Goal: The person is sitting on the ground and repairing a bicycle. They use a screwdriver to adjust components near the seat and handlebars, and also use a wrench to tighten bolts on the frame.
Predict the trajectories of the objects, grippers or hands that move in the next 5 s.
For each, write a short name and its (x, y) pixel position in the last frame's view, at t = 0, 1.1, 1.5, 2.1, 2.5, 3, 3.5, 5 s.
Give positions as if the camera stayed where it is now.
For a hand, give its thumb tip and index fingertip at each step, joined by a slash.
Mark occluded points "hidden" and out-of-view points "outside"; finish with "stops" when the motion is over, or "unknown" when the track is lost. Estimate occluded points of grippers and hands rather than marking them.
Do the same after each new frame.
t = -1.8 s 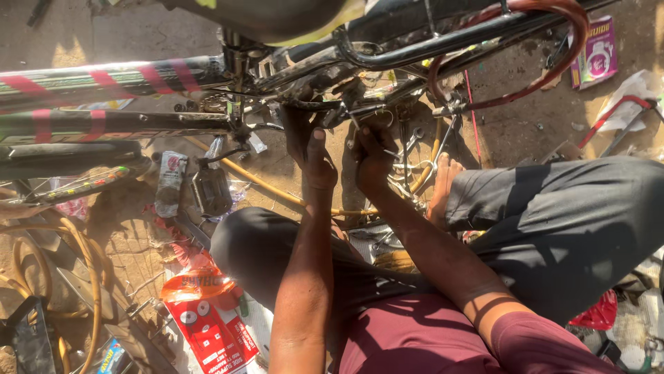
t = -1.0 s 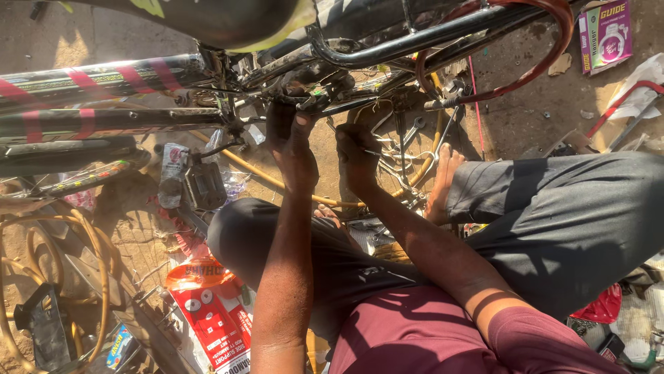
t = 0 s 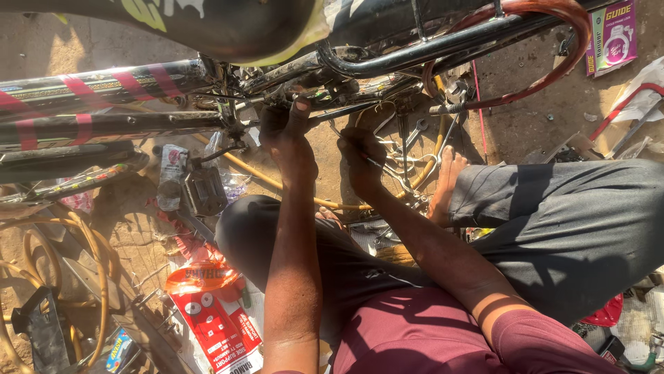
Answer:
black bicycle with pink stripes: (247, 79) (261, 85) (259, 87) (261, 78) (264, 82) (268, 83) (256, 92) (253, 81)
slim metal wrench: (363, 156) (365, 165) (370, 163) (464, 108) hidden hidden hidden hidden
left hand: (300, 99)/(298, 98) (296, 85)/(276, 73) (283, 79)/(275, 66) (290, 91)/(275, 79) (312, 107)/(292, 91) (311, 110)/(296, 97) (308, 106)/(296, 101) (315, 115)/(295, 95)
right hand: (342, 143)/(344, 136) (346, 158)/(348, 152) (352, 157)/(354, 150) (446, 97)/(443, 101) (499, 35)/(494, 38) (442, 61)/(437, 63) (413, 107)/(405, 104) (475, 38)/(469, 38)

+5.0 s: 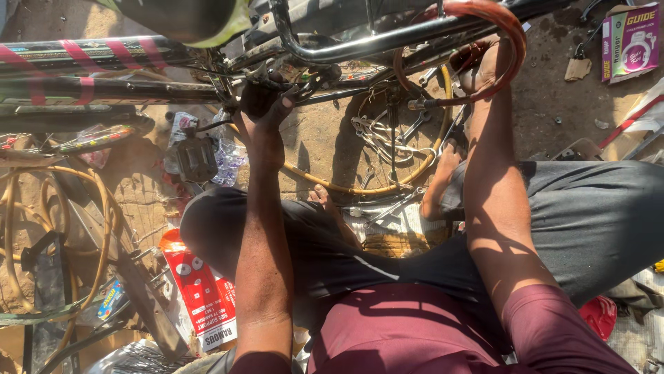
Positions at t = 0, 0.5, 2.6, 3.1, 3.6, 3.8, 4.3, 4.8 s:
black bicycle with pink stripes: (239, 60) (240, 61) (293, 62) (307, 59) (318, 60) (328, 56) (253, 76) (246, 76)
grimy oil bottle with red cap: hidden hidden hidden (608, 237) (605, 222) outside (393, 121) (368, 100)
left hand: (289, 100)/(274, 78) (282, 91)/(271, 76) (253, 75)/(265, 68) (243, 76)/(262, 66) (299, 89)/(295, 76) (321, 93)/(304, 74) (283, 99)/(277, 86) (279, 99)/(279, 86)
right hand: (484, 31)/(477, 30) (475, 61)/(467, 45) (386, 115)/(386, 103) outside (598, 220)/(608, 214) outside (392, 142)/(413, 110) (367, 113)/(375, 83)

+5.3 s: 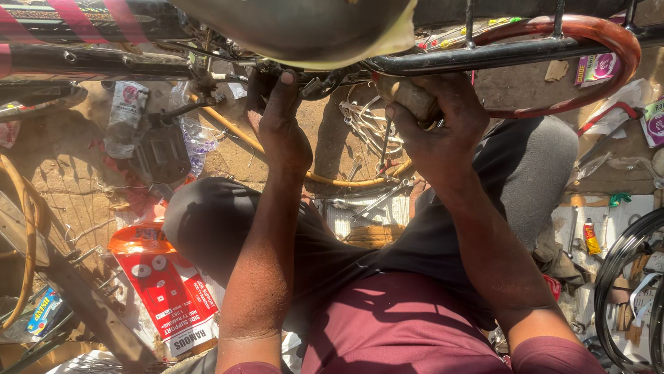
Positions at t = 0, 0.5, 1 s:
left hand: (285, 78)/(285, 66) (288, 78)/(287, 68) (295, 79)/(299, 70)

